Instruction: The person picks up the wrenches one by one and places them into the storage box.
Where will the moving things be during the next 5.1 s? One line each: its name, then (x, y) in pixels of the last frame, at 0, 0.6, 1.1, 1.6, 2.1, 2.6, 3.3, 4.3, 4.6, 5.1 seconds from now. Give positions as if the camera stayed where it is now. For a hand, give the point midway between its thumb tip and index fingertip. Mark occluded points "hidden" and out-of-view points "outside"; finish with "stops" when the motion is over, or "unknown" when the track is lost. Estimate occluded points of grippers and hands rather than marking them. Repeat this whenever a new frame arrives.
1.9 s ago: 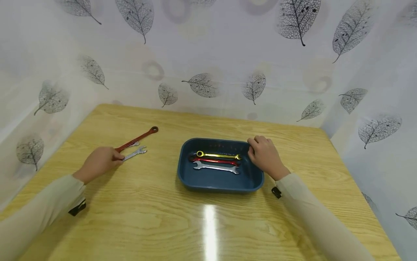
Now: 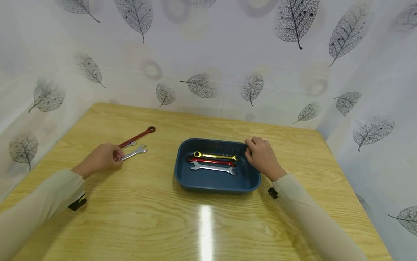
silver open-end wrench: (124, 158) (126, 157) (126, 157) (126, 156) (130, 153) (130, 155) (131, 152) (143, 140) (154, 135) (175, 136)
left hand: (121, 162) (123, 159) (123, 160) (123, 160) (127, 157) (127, 158) (127, 155) (139, 143) (150, 139) (169, 139)

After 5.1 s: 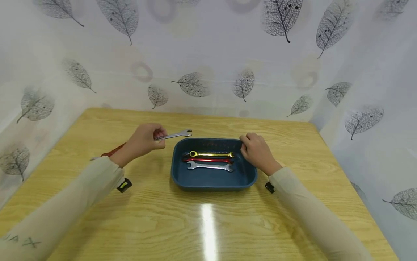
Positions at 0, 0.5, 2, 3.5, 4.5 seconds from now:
silver open-end wrench: (168, 137) (194, 147) (222, 160) (217, 171) (215, 175)
left hand: (163, 141) (189, 150) (220, 163) (215, 174) (213, 175)

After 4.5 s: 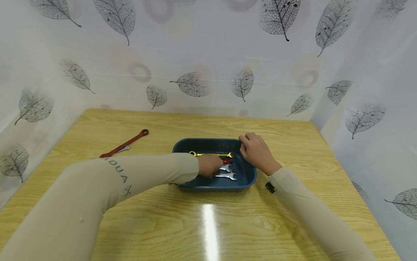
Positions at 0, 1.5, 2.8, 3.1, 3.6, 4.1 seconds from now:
left hand: (212, 175) (201, 131) (123, 125) (118, 130) (120, 138) (125, 142)

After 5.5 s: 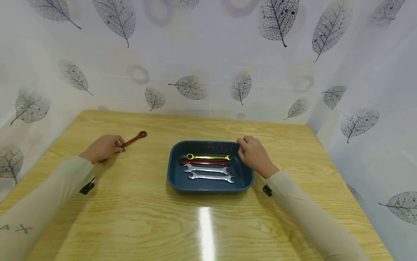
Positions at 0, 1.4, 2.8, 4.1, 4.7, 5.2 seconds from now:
long red ratchet wrench: (123, 146) (123, 147) (121, 144) (121, 139) (127, 134) (136, 133)
left hand: (123, 149) (122, 150) (122, 146) (120, 140) (127, 137) (136, 135)

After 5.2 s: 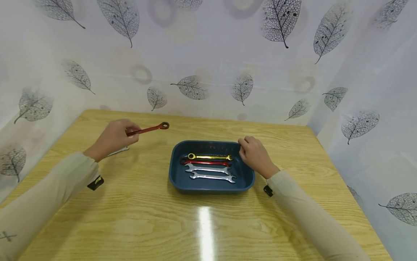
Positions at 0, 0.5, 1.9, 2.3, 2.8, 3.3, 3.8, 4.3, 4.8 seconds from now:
long red ratchet wrench: (139, 132) (153, 133) (195, 141) (205, 153) (214, 160) (216, 168) (216, 173) (215, 176) (214, 176)
left hand: (138, 134) (151, 135) (193, 143) (203, 155) (210, 162) (213, 169) (215, 175) (214, 177) (214, 179)

